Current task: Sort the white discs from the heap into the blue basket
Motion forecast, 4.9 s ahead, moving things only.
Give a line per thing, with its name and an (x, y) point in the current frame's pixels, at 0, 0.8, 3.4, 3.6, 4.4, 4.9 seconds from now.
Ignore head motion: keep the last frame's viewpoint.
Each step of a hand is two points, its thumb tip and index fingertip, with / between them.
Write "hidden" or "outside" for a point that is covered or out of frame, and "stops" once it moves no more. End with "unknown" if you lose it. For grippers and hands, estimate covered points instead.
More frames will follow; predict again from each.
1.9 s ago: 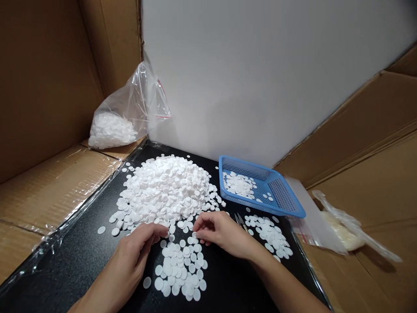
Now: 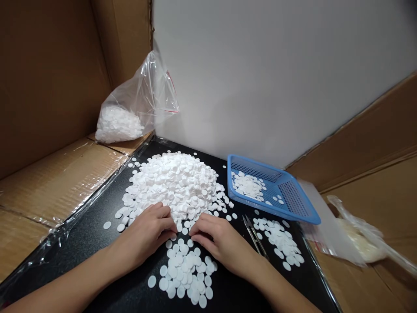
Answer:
metal thread snips: (255, 237) (255, 237) (255, 237) (255, 237) (277, 235) (246, 256)
white disc: hidden (239, 234) hidden (306, 291) stops
left hand: (173, 228)/(176, 237) (171, 239)/(178, 245) (191, 240)/(199, 248) (190, 242)/(198, 250) (231, 241)/(218, 222) (236, 250)/(222, 223)
right hand: (193, 237)/(191, 243) (239, 232)/(243, 238) unknown

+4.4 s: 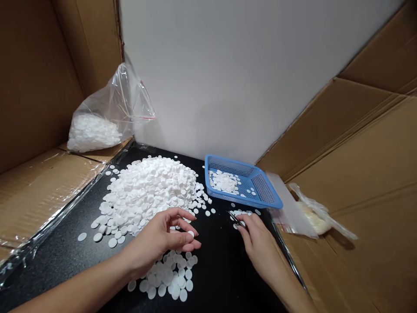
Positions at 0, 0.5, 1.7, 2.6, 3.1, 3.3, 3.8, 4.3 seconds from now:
metal thread snips: (239, 223) (207, 243) (217, 228) (241, 244) stops
white disc: (190, 235) (193, 240) (191, 250) hidden hidden hidden hidden hidden
left hand: (201, 234)/(193, 220) (205, 241)/(198, 220) (199, 252)/(199, 241) (146, 242)/(155, 246) (145, 253)/(150, 266) (137, 243)/(145, 252) (150, 237)/(151, 247) (148, 243)/(160, 246)
right hand: (240, 223)/(233, 220) (212, 242)/(197, 228) (220, 230)/(211, 221) (177, 229)/(170, 234) (176, 230)/(173, 233) (175, 232)/(172, 234) (176, 231)/(174, 238) (170, 239)/(163, 239)

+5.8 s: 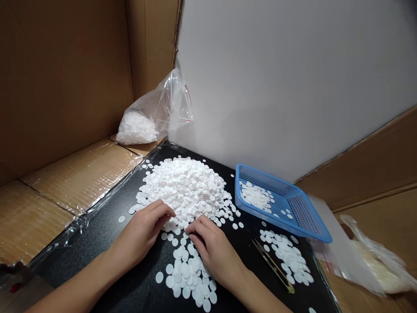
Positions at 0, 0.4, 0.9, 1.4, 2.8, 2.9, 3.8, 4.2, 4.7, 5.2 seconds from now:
left hand: (168, 216)/(173, 224) (173, 247)/(181, 235) (166, 252)/(173, 259) (156, 244)/(165, 249) (166, 233)/(172, 232) (165, 235)/(173, 237) (172, 239)/(174, 251) (182, 246)/(189, 248) (180, 249)/(190, 253) (171, 240)/(179, 245)
right hand: (193, 233)/(185, 237) (198, 243)/(193, 251) (194, 232)/(190, 235) (192, 229)/(190, 237) (198, 235)/(197, 242) (202, 240)/(202, 247) (209, 227)/(206, 231) (207, 228)/(207, 235) (205, 231)/(204, 234) (209, 226)/(205, 233)

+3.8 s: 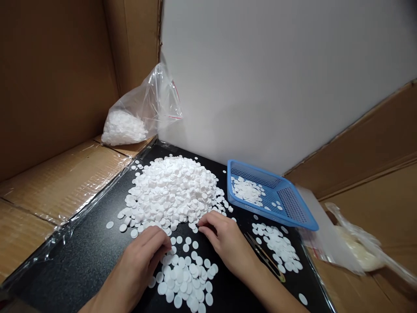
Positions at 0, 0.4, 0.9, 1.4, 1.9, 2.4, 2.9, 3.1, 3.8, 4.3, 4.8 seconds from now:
left hand: (163, 243)/(167, 255) (174, 250)/(182, 251) (172, 253)/(182, 256) (162, 245)/(171, 249) (168, 246)/(172, 255) (156, 232)/(162, 236) (157, 239)/(166, 241) (158, 241)/(167, 245) (159, 251)/(168, 254) (167, 253)/(180, 254) (171, 255)/(185, 240)
right hand: (202, 227)/(199, 231) (200, 228)/(200, 235) (198, 231)/(198, 235) (201, 226)/(198, 234) (202, 232)/(191, 239) (208, 236)/(205, 239) (194, 240)/(190, 245) (185, 238)/(180, 240) (188, 233)/(191, 239) (193, 231)/(190, 234) (197, 242)/(197, 244)

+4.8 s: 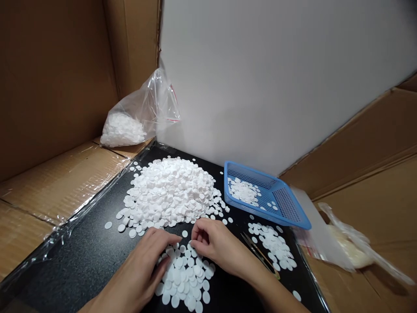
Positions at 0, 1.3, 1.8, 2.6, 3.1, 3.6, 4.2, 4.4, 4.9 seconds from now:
bunch of white discs: (185, 278) (166, 276) (163, 252) (244, 184) (239, 191) hidden hidden hidden hidden
left hand: (169, 254)/(183, 240) (177, 238)/(182, 242) (164, 231)/(171, 233) (195, 287)/(217, 271) (175, 262)/(189, 253) (166, 251)/(176, 238) (175, 254)/(188, 245) (180, 255)/(190, 240) (176, 246)/(181, 249)
right hand: (195, 242)/(194, 244) (154, 276)/(158, 237) (164, 243)/(161, 248) (236, 171)/(238, 168) (239, 169)/(233, 172) (186, 231)/(177, 227) (205, 232)/(197, 238) (206, 230)/(199, 235) (196, 245)/(197, 252)

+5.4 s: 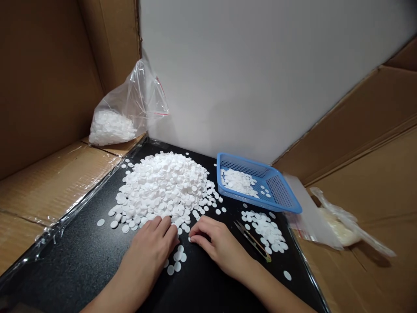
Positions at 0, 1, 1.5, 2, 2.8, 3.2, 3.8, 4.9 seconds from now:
left hand: (173, 233)/(173, 242) (167, 233)/(169, 242) (167, 240)/(170, 247) (171, 229)/(172, 229) (169, 230)/(172, 235) (164, 232)/(178, 235) (169, 233)/(181, 240) (166, 223)/(172, 233)
right hand: (193, 237)/(191, 243) (183, 234)/(180, 235) (190, 234)/(191, 239) (186, 237)/(185, 234) (182, 231)/(180, 235) (192, 224)/(191, 231) (191, 221)/(189, 221) (193, 232)/(190, 231)

